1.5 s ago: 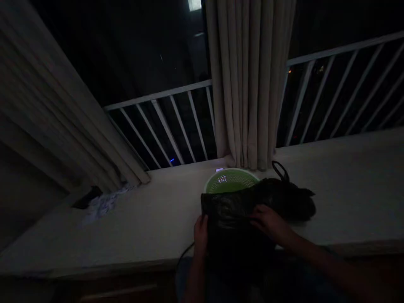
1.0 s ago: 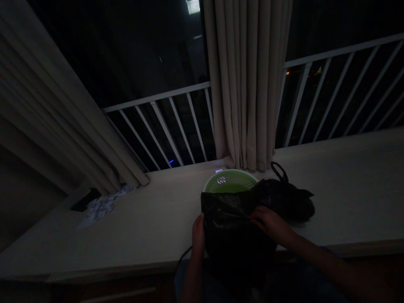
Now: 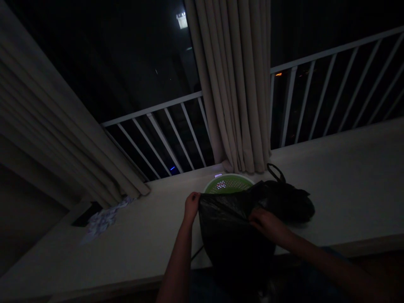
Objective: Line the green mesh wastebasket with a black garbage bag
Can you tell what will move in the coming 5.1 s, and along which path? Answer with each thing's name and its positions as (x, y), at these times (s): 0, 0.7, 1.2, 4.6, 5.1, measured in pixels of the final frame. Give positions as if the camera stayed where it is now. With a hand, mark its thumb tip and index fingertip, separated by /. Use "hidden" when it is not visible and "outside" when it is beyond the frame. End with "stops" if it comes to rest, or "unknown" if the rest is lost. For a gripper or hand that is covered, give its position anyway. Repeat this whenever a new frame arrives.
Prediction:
black garbage bag: (235, 233) (230, 217) (226, 206) (231, 162) (232, 159)
left hand: (200, 193)/(201, 198) (196, 164)/(195, 170) (198, 139)/(197, 146) (214, 138)/(212, 137) (212, 136)/(209, 138)
right hand: (252, 222)/(249, 224) (245, 201)/(244, 203) (239, 185)/(238, 185) unknown

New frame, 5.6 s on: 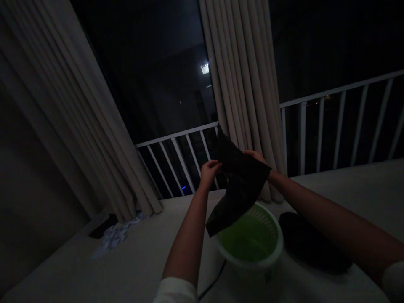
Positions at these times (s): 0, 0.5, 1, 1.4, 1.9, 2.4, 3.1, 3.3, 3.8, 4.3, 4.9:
black garbage bag: (240, 180) (230, 175) (232, 172) (232, 173) (232, 175) (231, 169) (230, 160) (230, 148) (230, 153) (230, 149) (232, 165)
left hand: (223, 164)/(220, 163) (215, 164)/(212, 164) (210, 167)/(208, 167) (208, 170)/(207, 169) (204, 171)/(202, 170) (203, 164)/(201, 164) (199, 152)/(200, 152) (196, 147)/(197, 146) (196, 148)/(197, 147) (194, 147)/(196, 146) (204, 160)/(205, 160)
right hand: (239, 159)/(239, 158) (242, 157)/(245, 155) (249, 156)/(249, 154) (253, 157)/(253, 155) (259, 155)/(259, 154) (256, 150)/(258, 148) (259, 137)/(257, 137) (264, 127)/(261, 125) (261, 132)/(258, 131) (264, 131)/(260, 130) (257, 148)/(255, 148)

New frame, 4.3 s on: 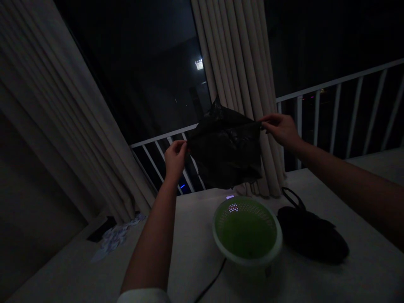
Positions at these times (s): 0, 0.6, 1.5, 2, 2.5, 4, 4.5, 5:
black garbage bag: (225, 146) (228, 162) (228, 163) (225, 155) (226, 150) (228, 173) (232, 183) (233, 181)
left hand: (188, 145)/(190, 144) (199, 159)/(200, 159) (196, 156)/(197, 156) (193, 153)/(194, 153) (193, 150)/(193, 149) (205, 171)/(205, 170) (212, 175)/(211, 175) (213, 172)/(213, 172)
right hand: (259, 126)/(256, 125) (254, 144)/(251, 145) (256, 144)/(253, 145) (255, 135)/(253, 135) unknown

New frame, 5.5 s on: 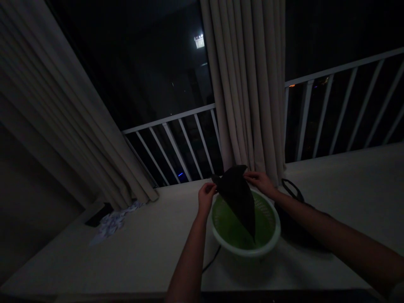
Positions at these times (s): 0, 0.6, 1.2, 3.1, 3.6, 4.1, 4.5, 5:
black garbage bag: (237, 195) (238, 204) (238, 204) (237, 203) (236, 202) (235, 200) (239, 206) (241, 214)
left hand: (217, 186)/(215, 186) (222, 203)/(222, 201) (223, 213)/(225, 209) (223, 181)/(220, 182) (220, 182)/(219, 183) (220, 185)/(217, 187) (222, 212)/(219, 211) (221, 222)/(221, 220)
right hand: (244, 177)/(242, 178) (251, 196)/(249, 194) (253, 203)/(250, 202) (246, 178)/(250, 183) (246, 179)/(246, 178) (248, 179)/(248, 178) (259, 199)/(256, 194) (265, 210)/(261, 205)

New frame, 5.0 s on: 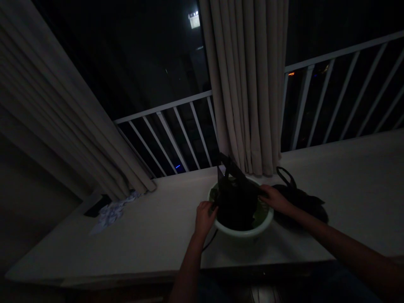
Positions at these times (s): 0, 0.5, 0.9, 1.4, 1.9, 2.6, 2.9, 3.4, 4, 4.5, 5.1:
black garbage bag: (236, 200) (240, 201) (238, 204) (243, 203) (244, 201) (244, 202) (244, 202) (242, 203) stops
left hand: (217, 208)/(216, 206) (212, 211)/(214, 207) (211, 210)/(211, 205) (226, 199)/(222, 186) (231, 201)/(229, 190) (231, 199)/(238, 188) (229, 200)/(234, 191) (221, 208)/(225, 202) (213, 215)/(215, 213) (213, 221)/(215, 211) (222, 219)/(219, 211)
right hand: (259, 196)/(255, 191) (262, 191)/(256, 181) (253, 199)/(249, 194) (257, 202)/(252, 200) (258, 202)/(253, 202) (260, 202)/(256, 203) (261, 202)/(257, 202) (265, 201)/(260, 200) (271, 203)/(267, 203) (272, 208)/(265, 195) (265, 205)/(263, 202)

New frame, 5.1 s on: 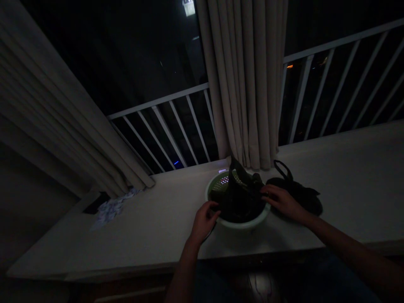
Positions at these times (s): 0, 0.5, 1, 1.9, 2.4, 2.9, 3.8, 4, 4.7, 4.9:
black garbage bag: (239, 199) (239, 199) (241, 204) (241, 208) (244, 213) (245, 214) (244, 212) stops
left hand: (219, 212)/(217, 205) (214, 217)/(217, 218) (216, 226)/(218, 227) (223, 226)/(221, 227) (224, 233)/(220, 234) (225, 242)/(222, 234) (220, 236)/(221, 238) (221, 236)/(221, 232) (224, 236)/(223, 235) (224, 237)/(222, 236)
right hand: (262, 197)/(260, 195) (270, 204)/(267, 203) (275, 213)/(273, 214) (272, 213)/(272, 213) (275, 224)/(276, 222) (276, 228)/(277, 224) (278, 230)/(277, 226) (278, 229)/(274, 223) (276, 229)/(276, 231) (276, 231)/(276, 230)

